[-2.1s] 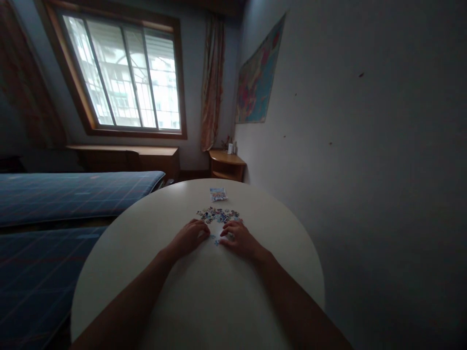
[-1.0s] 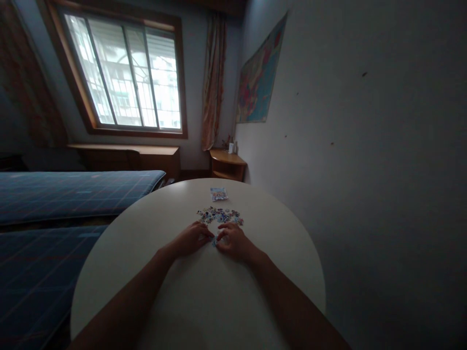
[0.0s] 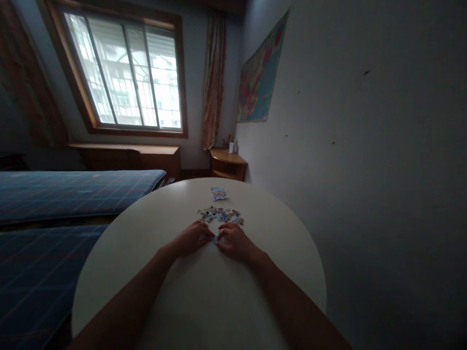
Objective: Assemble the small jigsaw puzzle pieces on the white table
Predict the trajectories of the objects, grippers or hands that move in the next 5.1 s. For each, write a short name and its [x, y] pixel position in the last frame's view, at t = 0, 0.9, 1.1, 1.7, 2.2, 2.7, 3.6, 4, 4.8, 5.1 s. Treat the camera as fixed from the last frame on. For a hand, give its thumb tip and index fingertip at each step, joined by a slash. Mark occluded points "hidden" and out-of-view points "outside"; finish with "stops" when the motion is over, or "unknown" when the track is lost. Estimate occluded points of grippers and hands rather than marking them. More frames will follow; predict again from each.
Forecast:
right hand: [218, 244]/[217, 241] [220, 243]/[219, 239] [220, 243]/[219, 238] [222, 245]/[219, 240] [222, 243]/[217, 236] [221, 235]/[217, 232] [221, 236]/[217, 236] [220, 238]/[218, 236] [220, 243]/[220, 240] [219, 242]/[220, 240]

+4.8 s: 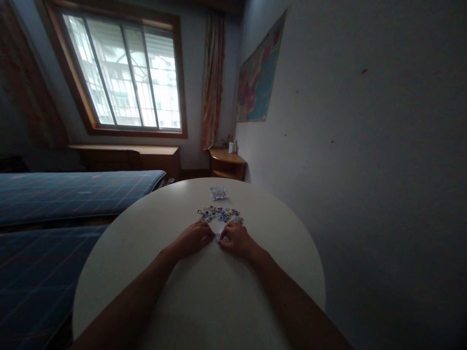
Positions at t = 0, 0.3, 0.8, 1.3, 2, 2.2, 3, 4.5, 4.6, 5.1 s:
left hand: [213, 238]/[215, 238] [213, 238]/[214, 240] [213, 238]/[215, 239] [213, 238]/[216, 239] [214, 237]/[218, 241] [210, 233]/[216, 225] [213, 236]/[219, 230] [213, 239]/[218, 235] stops
right hand: [219, 242]/[220, 239] [219, 241]/[220, 239] [218, 242]/[220, 239] [218, 240]/[219, 239] [225, 235]/[221, 227] [223, 236]/[219, 227] [222, 227]/[222, 217] [220, 248]/[220, 242] stops

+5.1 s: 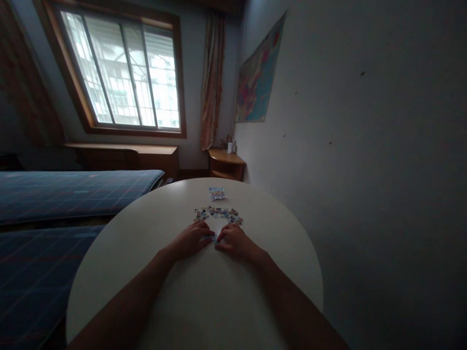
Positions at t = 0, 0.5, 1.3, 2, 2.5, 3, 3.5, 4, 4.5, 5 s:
right hand: [216, 249]/[216, 243] [216, 250]/[216, 243] [218, 248]/[219, 242] [218, 245]/[220, 239] [217, 246]/[219, 241] [217, 250]/[219, 244] [217, 223]/[215, 216] [222, 233]/[220, 235] [222, 237]/[218, 236] [222, 239]/[219, 236]

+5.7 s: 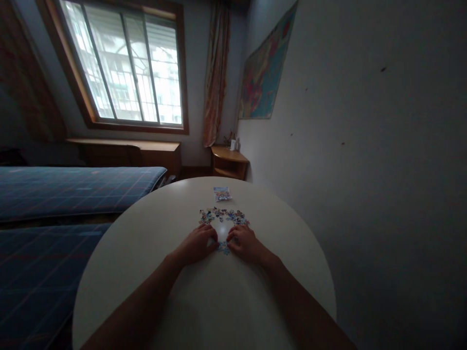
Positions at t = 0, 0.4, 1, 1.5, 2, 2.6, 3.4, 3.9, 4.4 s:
left hand: [216, 244]/[217, 242] [217, 243]/[217, 242] [217, 244]/[217, 243] [223, 246]/[227, 241] [223, 245]/[227, 242] [221, 243]/[225, 241] [207, 232]/[211, 222] [207, 233]/[212, 223] [221, 249]/[224, 243]
right hand: [229, 245]/[227, 242] [228, 245]/[226, 242] [226, 245]/[224, 245] [237, 234]/[235, 225] [233, 232]/[235, 219] [231, 234]/[232, 220] [233, 232]/[239, 219] [249, 221]/[250, 216] [257, 232]/[253, 226]

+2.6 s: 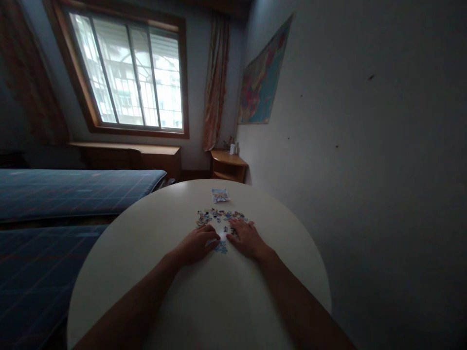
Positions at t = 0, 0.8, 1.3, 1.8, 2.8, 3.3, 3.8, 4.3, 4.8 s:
light blue puzzle piece: hidden hidden hidden [253, 231] [245, 238] [242, 242] [238, 241] [230, 237] [225, 242]
left hand: [218, 243]/[221, 242] [205, 233]/[208, 223] [204, 234]/[209, 224] [218, 249]/[221, 243] [220, 248]/[224, 248] stops
right hand: [227, 235]/[230, 221] [230, 233]/[236, 220] [246, 222]/[247, 217] [254, 233]/[250, 227] [247, 238]/[246, 235] [244, 245]/[243, 242] [240, 245]/[239, 241] [232, 239]/[231, 238] [228, 242]/[223, 244]

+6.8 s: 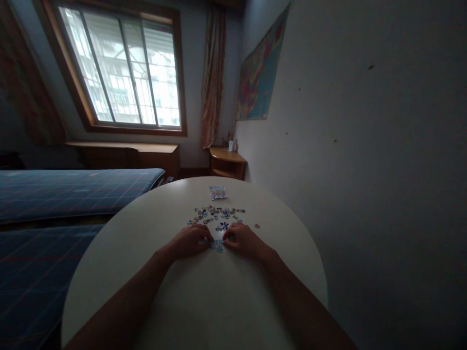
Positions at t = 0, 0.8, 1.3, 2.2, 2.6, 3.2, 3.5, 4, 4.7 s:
left hand: [210, 244]/[213, 244] [212, 243]/[215, 244] [211, 244]/[215, 244] [215, 247]/[220, 244] [214, 245]/[219, 242] [211, 240]/[216, 235] [212, 240]/[218, 234] [200, 230]/[200, 219] [204, 226]/[206, 214]
right hand: [224, 243]/[222, 240] [220, 243]/[220, 240] [230, 242]/[228, 240] [242, 234]/[240, 230] [239, 237]/[238, 231] [242, 232]/[242, 228] [230, 239]/[226, 232] [222, 239]/[221, 224] [230, 232]/[226, 224]

